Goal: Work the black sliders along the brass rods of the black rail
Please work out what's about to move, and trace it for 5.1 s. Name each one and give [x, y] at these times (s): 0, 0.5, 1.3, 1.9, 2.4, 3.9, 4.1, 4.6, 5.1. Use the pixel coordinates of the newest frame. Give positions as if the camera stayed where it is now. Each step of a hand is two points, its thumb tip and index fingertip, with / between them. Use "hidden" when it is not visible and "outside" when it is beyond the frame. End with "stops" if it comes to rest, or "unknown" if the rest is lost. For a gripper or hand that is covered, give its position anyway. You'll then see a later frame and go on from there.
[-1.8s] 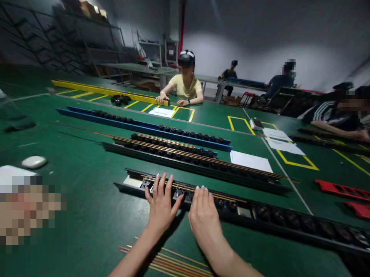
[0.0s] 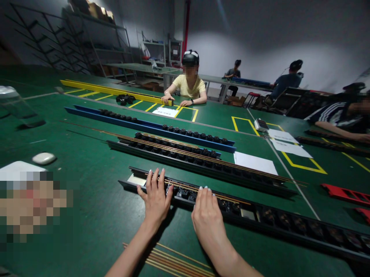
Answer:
left hand: [169, 185]/[163, 170] [167, 183]/[162, 168] [169, 185]/[166, 170] [173, 188]/[171, 173] [176, 190]/[174, 174] [183, 197]/[185, 180] [185, 200]/[188, 182] [187, 202]/[191, 184] [188, 202]/[191, 184]

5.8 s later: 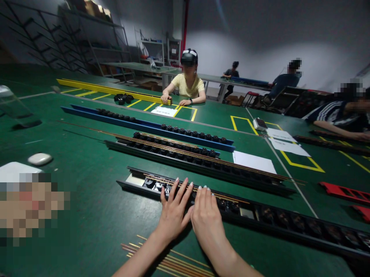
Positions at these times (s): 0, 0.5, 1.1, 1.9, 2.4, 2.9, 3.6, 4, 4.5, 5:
left hand: [188, 204]/[193, 186] [188, 205]/[194, 186] [191, 209]/[196, 188] [190, 208]/[195, 188] [190, 208]/[192, 186] [189, 207]/[191, 185] [187, 203]/[187, 182] [186, 202]/[186, 182] [186, 199]/[182, 180] [183, 197]/[180, 180]

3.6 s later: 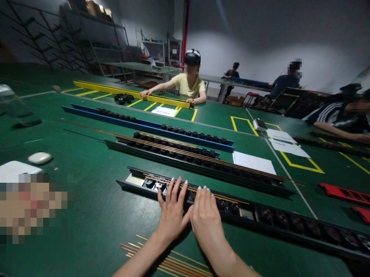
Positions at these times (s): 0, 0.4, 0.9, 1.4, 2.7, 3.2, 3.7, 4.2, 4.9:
left hand: [187, 203]/[187, 182] [186, 202]/[186, 182] [186, 199]/[183, 180] [183, 197]/[180, 180] [178, 193]/[176, 176] [173, 189]/[171, 173] [170, 187]/[166, 171] [168, 185]/[158, 169] [169, 186]/[165, 171]

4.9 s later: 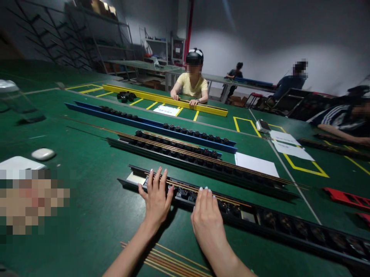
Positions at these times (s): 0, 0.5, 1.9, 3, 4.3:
left hand: [169, 186]/[166, 171] [176, 191]/[178, 175] [194, 210]/[200, 190] [197, 209]/[201, 190] [199, 206]/[199, 188]
right hand: [198, 207]/[200, 190] [199, 208]/[200, 190] [198, 208]/[198, 190] [202, 213]/[203, 192] [215, 211]/[219, 192]

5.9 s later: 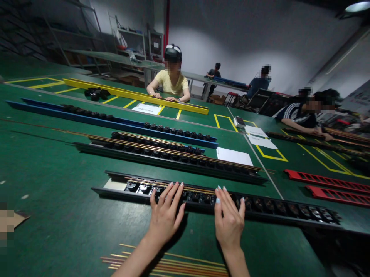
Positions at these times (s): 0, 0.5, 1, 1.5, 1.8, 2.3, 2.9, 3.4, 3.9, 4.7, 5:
thin brass rod: hidden hidden hidden hidden hidden [179, 262] [180, 259] [180, 253] [192, 239] [184, 208] [185, 206]
left hand: [185, 204]/[185, 186] [183, 203]/[185, 186] [182, 202]/[186, 185] [180, 204]/[185, 186] [177, 205]/[184, 187] [177, 205]/[183, 187] [177, 204]/[184, 187] [179, 207]/[184, 190] [183, 220]/[181, 229] [174, 207]/[176, 206] [170, 205]/[178, 199]
right hand: [218, 202]/[216, 191] [224, 203]/[218, 193] [230, 201]/[224, 193] [217, 212]/[209, 207] [181, 251]/[181, 249] [183, 261]/[180, 262] [181, 263]/[179, 257] [184, 255]/[180, 252] [193, 234]/[188, 235] [207, 209]/[210, 206] [206, 210]/[208, 207]

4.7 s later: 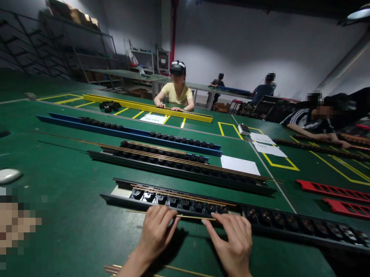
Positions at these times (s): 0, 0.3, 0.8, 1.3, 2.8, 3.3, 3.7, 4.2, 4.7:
thin brass rod: [186, 217] [187, 214] [185, 212] [184, 209] [182, 204] [179, 199] stops
left hand: [176, 216]/[179, 214] [172, 213]/[179, 207] [168, 209]/[177, 202] [169, 208]/[177, 200] [170, 206]/[178, 195] stops
right hand: [209, 219]/[212, 216] [208, 220]/[210, 217] [208, 222]/[206, 218] [208, 219]/[205, 217] [219, 218]/[221, 215] [225, 214]/[222, 210] [232, 213]/[228, 211] [233, 212]/[233, 206] [234, 218]/[238, 203]

